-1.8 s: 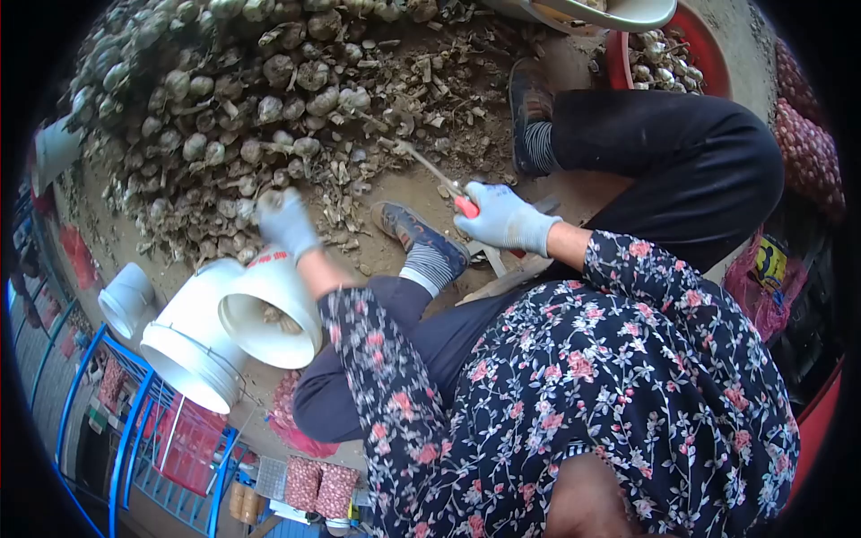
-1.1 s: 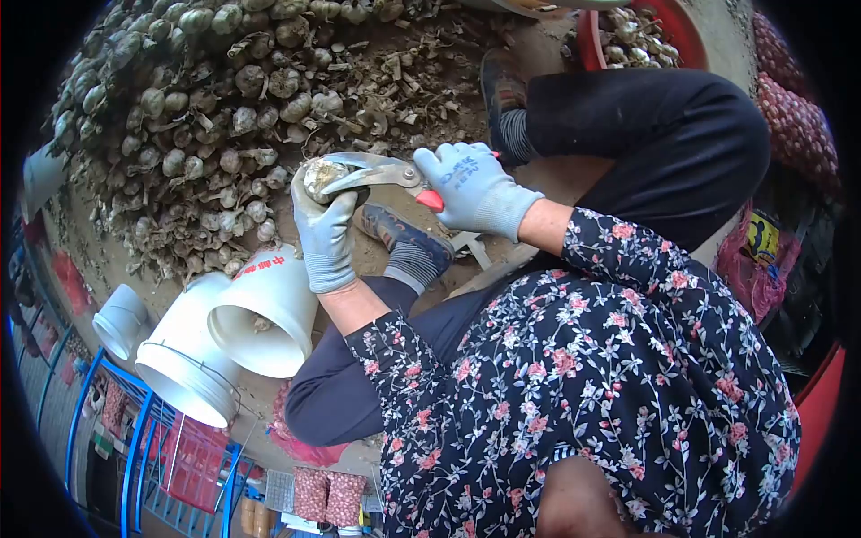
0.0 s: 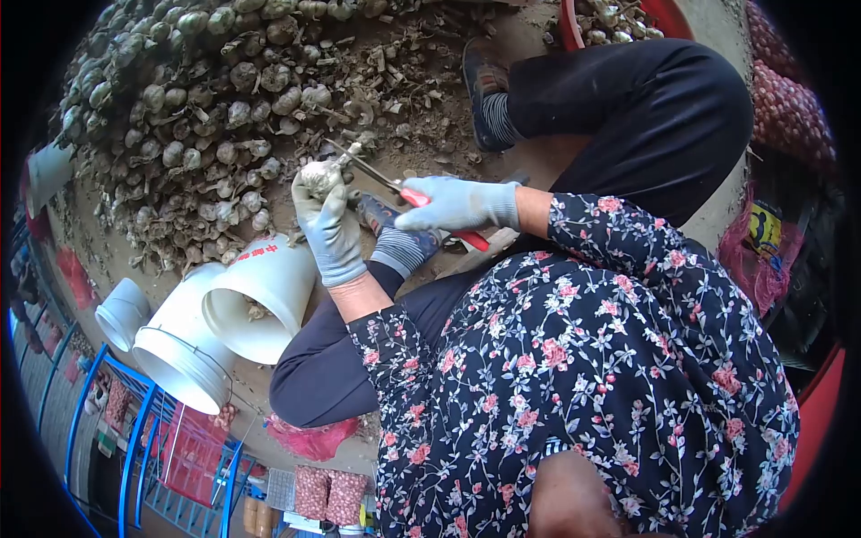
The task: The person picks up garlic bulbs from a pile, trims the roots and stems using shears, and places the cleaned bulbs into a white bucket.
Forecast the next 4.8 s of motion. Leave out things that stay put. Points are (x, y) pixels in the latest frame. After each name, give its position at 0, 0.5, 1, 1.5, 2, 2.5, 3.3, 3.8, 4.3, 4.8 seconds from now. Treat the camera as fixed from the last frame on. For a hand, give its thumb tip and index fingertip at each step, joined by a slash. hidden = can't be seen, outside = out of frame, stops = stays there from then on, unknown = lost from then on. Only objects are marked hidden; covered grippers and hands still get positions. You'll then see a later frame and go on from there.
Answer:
red-handled shears: (397, 190) (419, 177) (423, 171) (399, 154) (402, 167) (422, 165) (418, 190) (387, 182) (426, 168) (408, 145)
garlic bulb: (316, 98) (316, 98) (316, 98) (312, 151) (327, 157) (357, 166) (303, 181) (323, 190) hidden hidden
garlic bulb: hidden hidden hidden hidden hidden hidden hidden hidden (286, 126) (306, 142)
left hand: (336, 185)/(310, 165) (223, 290)/(207, 313) (304, 93)/(289, 110) (341, 164)/(296, 137) (356, 163)/(318, 150) (376, 172)/(356, 151) (301, 188)/(288, 169) (324, 192)/(301, 185) (298, 127)/(276, 126) (322, 145)/(299, 123)
right hand: (398, 226)/(408, 203) (418, 205)/(437, 202) (422, 196)/(442, 186) (425, 181)/(428, 147) (422, 196)/(429, 166) (446, 199)/(450, 176) (423, 226)/(433, 201) (398, 211)/(412, 196) (423, 196)/(441, 190) (426, 173)/(431, 149)

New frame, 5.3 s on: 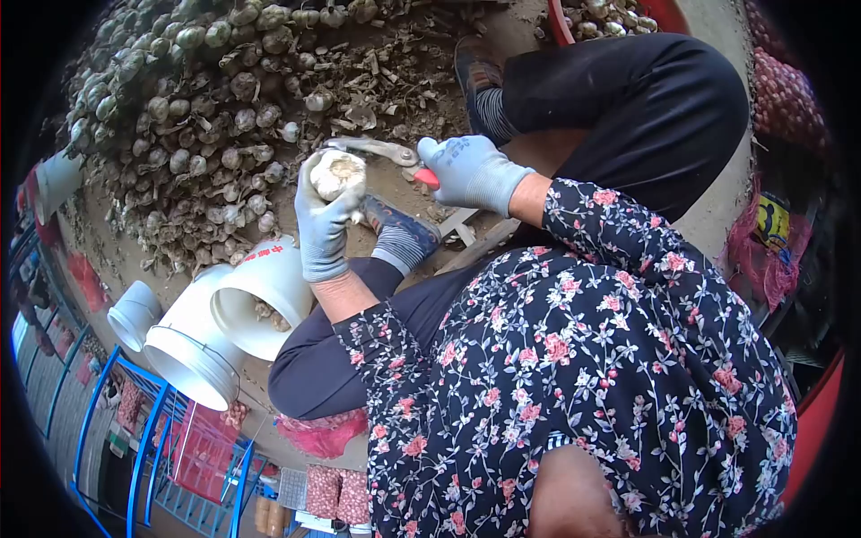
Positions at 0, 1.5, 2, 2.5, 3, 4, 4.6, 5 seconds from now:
red-handled shears: (402, 157) (415, 134) (406, 148) (416, 150) (412, 185) (424, 167) (383, 176) (398, 170)
garlic bulb: (318, 101) (340, 118) (336, 140) (345, 158) (315, 167) hidden hidden hidden
left hand: (350, 184)/(320, 151) (360, 126)/(339, 103) (365, 150)/(315, 128) (371, 160)/(332, 134) (327, 177)/(311, 157) (285, 209)/(274, 214) (346, 190)/(307, 173) (353, 190)/(328, 167)
right hand: (435, 187)/(438, 162) (433, 162)/(444, 138) (427, 176)/(429, 138) (445, 181)/(448, 156) (418, 223)/(426, 217) (425, 203)/(445, 200) (412, 197)/(405, 161) (431, 201)/(429, 173)

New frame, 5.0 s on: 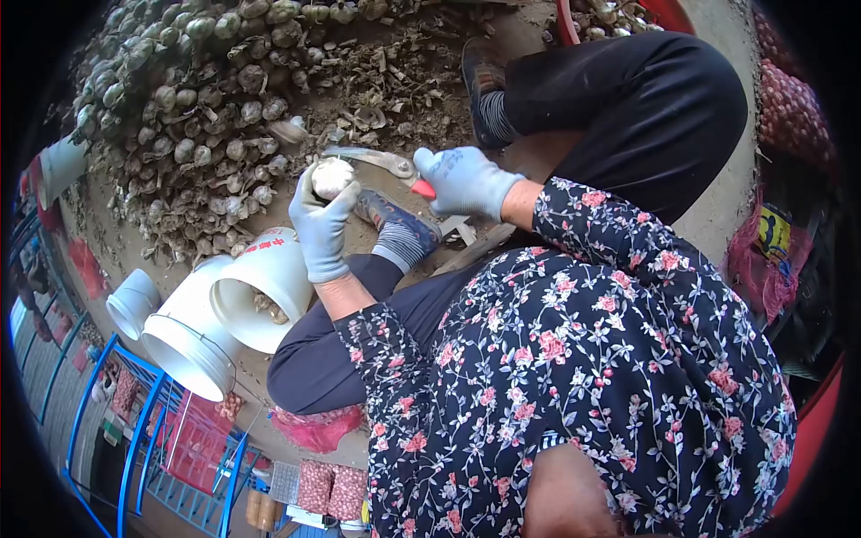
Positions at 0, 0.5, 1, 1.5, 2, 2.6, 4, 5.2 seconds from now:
red-handled shears: (400, 167) (393, 191) (400, 178) (418, 181) (394, 163) (336, 133) (335, 165) (310, 161)
garlic bulb: (332, 178) (315, 183) (243, 293) hidden hidden hidden hidden hidden
garlic bulb: hidden hidden hidden hidden (271, 170) (227, 181) (265, 181) hidden
left hand: (355, 184)/(331, 161) (294, 190)/(309, 165) (242, 265)/(244, 263) (220, 216)/(219, 235) (285, 164)/(262, 161) (256, 191)/(211, 158) (269, 186)/(260, 174) (270, 157)/(246, 154)
right hand: (431, 198)/(430, 171) (399, 229)/(407, 209) (405, 211)/(421, 209) (416, 212)/(440, 199) (411, 189)/(415, 167) (376, 158)/(364, 108) (339, 197)/(364, 182) (309, 196)/(337, 191)

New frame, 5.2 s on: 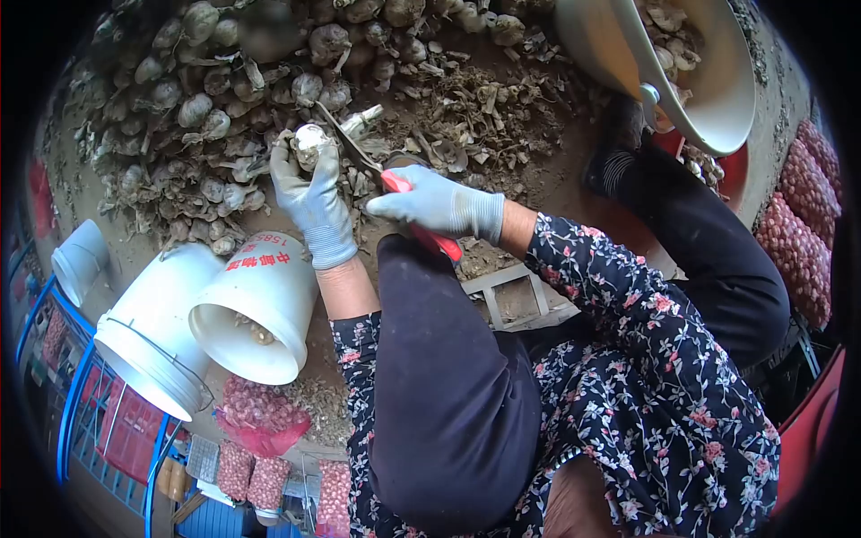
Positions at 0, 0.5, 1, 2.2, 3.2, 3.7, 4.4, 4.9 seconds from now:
red-handled shears: (375, 171) (412, 157) (410, 172) (454, 172) (391, 175) (401, 169) (418, 172) (432, 172)
garlic bulb: (311, 144) (317, 169) (318, 161) (219, 352) hidden hidden hidden hidden
garlic bulb: hidden hidden hidden hidden (306, 181) (322, 177) (346, 179) (350, 195)
left hand: (324, 149)/(288, 134) (343, 174)/(286, 138) (353, 167)/(267, 143) (231, 320)/(215, 325) (328, 189)/(289, 157) (348, 184)/(305, 154) (371, 189)/(337, 161) (375, 206)/(358, 173)
right hand: (370, 212)/(395, 213) (436, 186)/(444, 148) (430, 203)/(442, 164) (470, 198)/(481, 180) (415, 201)/(423, 160) (427, 197)/(428, 146) (448, 203)/(449, 165) (454, 204)/(452, 176)

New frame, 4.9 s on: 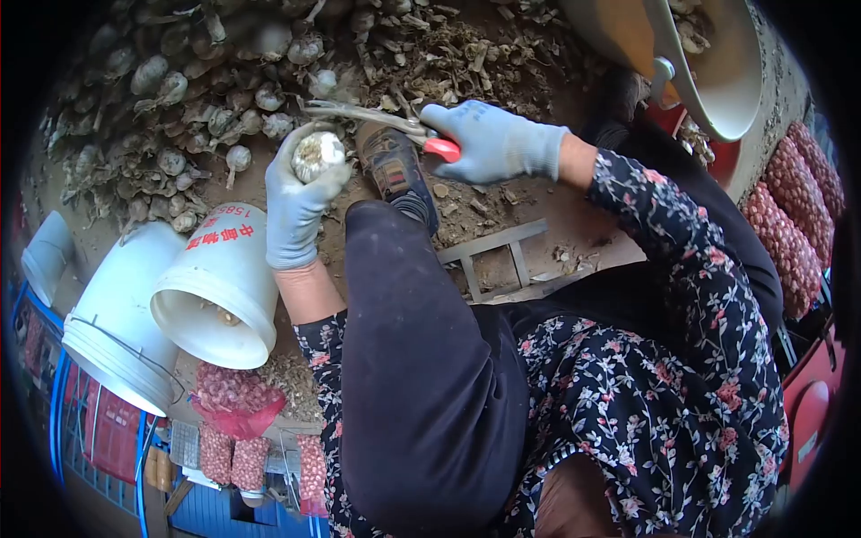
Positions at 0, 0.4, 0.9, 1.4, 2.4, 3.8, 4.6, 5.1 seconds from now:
red-handled shears: (412, 130) (408, 143) (442, 127) (378, 172) (365, 152) (405, 155) (386, 126) (391, 147)
garlic bulb: (318, 156) (323, 162) (315, 159) (279, 161) hidden hidden hidden hidden
garlic bulb: hidden hidden hidden hidden (239, 167) (196, 316) hidden hidden
garlic bulb: hidden hidden hidden hidden hidden hidden (283, 118) (271, 146)
left hand: (346, 168)/(327, 131) (362, 172)/(330, 133) (343, 165)/(314, 131) (286, 173)/(258, 142) (265, 165)/(237, 144) (207, 296)/(182, 298) (300, 127)/(267, 101) (285, 153)/(266, 120)
right hand: (436, 166)/(435, 135) (443, 161)/(435, 119) (476, 159)/(475, 131) (396, 210)/(410, 187) (397, 181)/(402, 147) (411, 188)/(427, 171) (408, 162)/(422, 122) (404, 195)/(416, 170)

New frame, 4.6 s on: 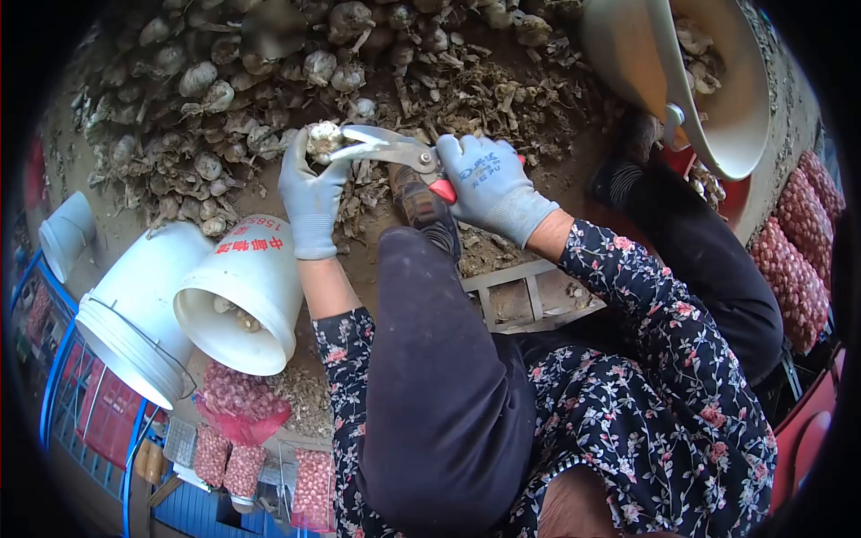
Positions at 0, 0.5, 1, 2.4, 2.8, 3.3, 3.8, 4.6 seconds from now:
red-handled shears: (420, 159) (424, 179) (449, 163) (435, 130) (434, 145) (444, 166) (430, 175) (413, 197)
garlic bulb: (324, 141) (315, 166) (220, 311) hidden hidden hidden hidden hidden
garlic bulb: hidden hidden hidden (343, 115) (351, 131) (374, 145) (352, 160) (338, 178)
left hand: (341, 151)/(310, 122) (329, 175)/(312, 142) (232, 298)/(206, 298) (368, 126)/(344, 93) (366, 146)/(348, 108) (388, 147)/(354, 123) (379, 157)/(333, 137) (351, 187)/(319, 154)
right hand: (437, 193)/(452, 158) (434, 224)/(444, 201) (449, 202)/(467, 206) (444, 162)/(464, 124) (450, 186)/(460, 145) (456, 200)/(474, 169) (448, 207)/(456, 169) (419, 243)/(436, 224)

